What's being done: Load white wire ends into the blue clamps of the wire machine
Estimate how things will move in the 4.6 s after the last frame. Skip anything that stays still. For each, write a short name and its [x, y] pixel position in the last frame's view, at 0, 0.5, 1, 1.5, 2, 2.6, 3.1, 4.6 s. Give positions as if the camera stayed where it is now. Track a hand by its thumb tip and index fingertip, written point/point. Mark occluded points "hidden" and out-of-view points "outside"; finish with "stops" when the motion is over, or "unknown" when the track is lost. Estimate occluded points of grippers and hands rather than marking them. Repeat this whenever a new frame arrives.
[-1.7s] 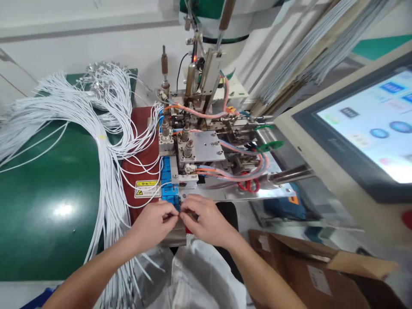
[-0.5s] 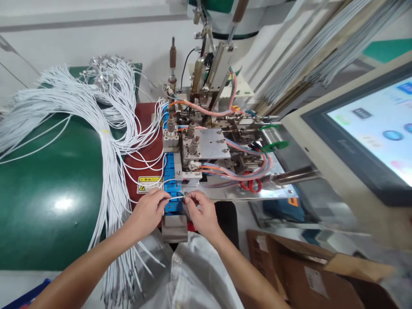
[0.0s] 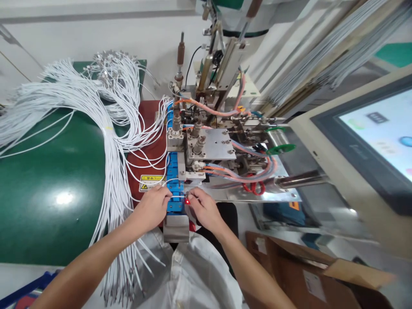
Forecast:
white cable: [176, 197] [177, 196] [171, 180] stops
white cable: hidden hidden [163, 245] [191, 214] [192, 205] [190, 203] [188, 202] [185, 202]
left hand: [166, 196]/[172, 199] [164, 201]/[172, 199] [154, 238]/[150, 245] [183, 216]/[188, 203] [186, 209]/[189, 207] [186, 205]/[187, 208] [182, 206]/[184, 205] [183, 204]/[184, 199]
right hand: [189, 195]/[187, 200] [193, 188]/[192, 199] [213, 191]/[206, 203] [203, 206]/[199, 207] [197, 203]/[193, 207] [192, 202]/[191, 207] [189, 201]/[189, 206] [189, 201]/[189, 206]

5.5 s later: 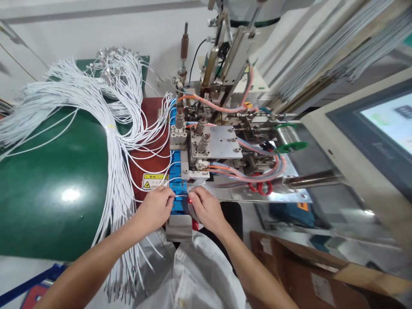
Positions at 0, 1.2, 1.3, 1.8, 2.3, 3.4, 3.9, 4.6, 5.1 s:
white cable: [179, 196] [174, 178] stops
white cable: hidden [193, 215] [194, 211] [194, 208] [192, 205] [189, 200] [187, 201] [180, 195] [180, 196]
left hand: [171, 197]/[176, 201] [174, 220]/[180, 218] [178, 217]/[186, 212] [188, 210]/[193, 213] [185, 207]/[189, 211] [183, 204]/[185, 202] [181, 204]/[182, 194] [171, 195]/[175, 198] [169, 200]/[175, 200]
right hand: [190, 193]/[190, 201] [225, 203]/[207, 209] [219, 206]/[210, 207] [199, 207]/[195, 206] [194, 205]/[192, 211] [194, 202]/[192, 209] [195, 200]/[192, 205] [193, 192]/[191, 199] [193, 189]/[193, 200]

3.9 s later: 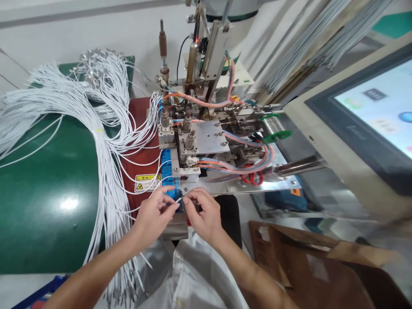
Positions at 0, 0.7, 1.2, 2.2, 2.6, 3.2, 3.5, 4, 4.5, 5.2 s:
white cable: [178, 200] [173, 194] [174, 195] [165, 178] stops
white cable: hidden hidden hidden [189, 208] [187, 204] [183, 201] [182, 200] [180, 207] [181, 201] [176, 201]
left hand: [174, 203]/[175, 193] [164, 195]/[169, 198] [162, 201]/[169, 199] [178, 213]/[184, 202] [182, 206]/[186, 205] [179, 206]/[181, 204] [177, 204]/[179, 203] [177, 210]/[180, 213] [179, 205]/[179, 205] [173, 204]/[176, 199]
right hand: [187, 198]/[185, 203] [186, 190]/[185, 197] [186, 187]/[186, 198] [208, 203]/[203, 205] [193, 202]/[191, 205] [187, 201]/[187, 206] [186, 201]/[184, 206] [183, 205]/[184, 213] [185, 199]/[186, 204] [186, 198]/[186, 204]

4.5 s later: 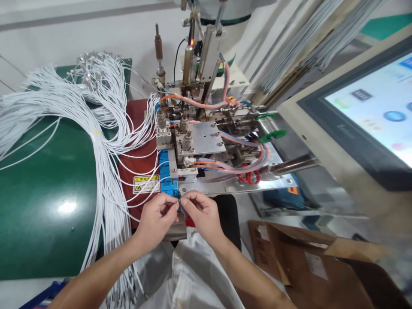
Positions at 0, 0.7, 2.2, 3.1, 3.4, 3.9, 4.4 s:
white cable: [178, 202] [174, 201] [163, 178] stops
white cable: hidden hidden hidden [165, 223] [174, 212] [178, 199] [175, 198]
left hand: [177, 205]/[177, 206] [171, 204]/[174, 200] [148, 236]/[146, 239] [160, 219]/[160, 226] [166, 211]/[172, 213] [169, 206]/[177, 199] [170, 199]/[175, 199]
right hand: [183, 199]/[184, 204] [184, 198]/[183, 204] [203, 185]/[198, 198] [204, 207]/[196, 216] [192, 215]/[188, 209] [182, 198]/[180, 204] [179, 197]/[177, 202]

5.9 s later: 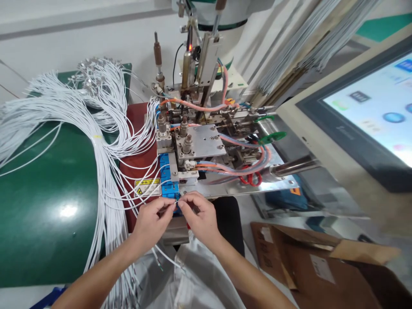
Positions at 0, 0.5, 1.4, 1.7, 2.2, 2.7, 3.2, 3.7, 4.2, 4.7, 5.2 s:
white cable: [176, 202] [175, 199] [174, 199] [173, 196] [164, 183] stops
white cable: hidden hidden hidden hidden [163, 252] [184, 213] [185, 208] [182, 207] [182, 206] [180, 213] [180, 206]
left hand: [173, 206]/[177, 204] [166, 201]/[173, 200] [165, 199]/[170, 202] [162, 204]/[169, 200] [159, 245]/[154, 247] [181, 215]/[187, 198] [182, 213]/[187, 209] [177, 210]/[181, 210] [180, 208]/[181, 209] [177, 215]/[181, 220] [180, 209]/[179, 212]
right hand: [181, 201]/[180, 207] [186, 197]/[184, 202] [184, 192]/[184, 204] [193, 186]/[190, 197] [207, 190]/[202, 204] [196, 208]/[191, 205] [195, 207]/[191, 205] [191, 207]/[187, 200] [186, 206]/[184, 210] [186, 213]/[183, 217] [184, 206]/[184, 213]

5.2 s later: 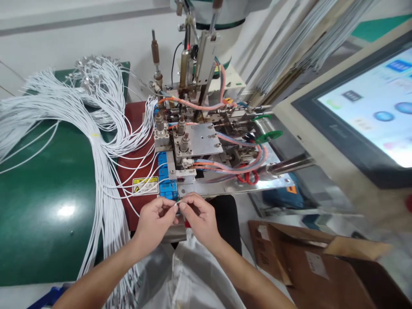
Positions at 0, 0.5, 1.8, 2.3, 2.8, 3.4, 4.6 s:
white cable: [178, 203] [178, 204] [171, 197] [163, 181] stops
white cable: hidden hidden hidden hidden [172, 212] [179, 203] [176, 208]
left hand: [178, 206]/[177, 209] [176, 206]/[178, 206] [161, 199]/[166, 201] [143, 243]/[146, 242] [155, 218]/[166, 215] [175, 205]/[179, 197] [172, 211]/[174, 217]
right hand: [182, 203]/[181, 210] [183, 202]/[183, 209] [181, 190]/[182, 202] [202, 185]/[199, 197] [201, 197]/[189, 201] [191, 201]/[186, 203] [179, 205]/[182, 214]

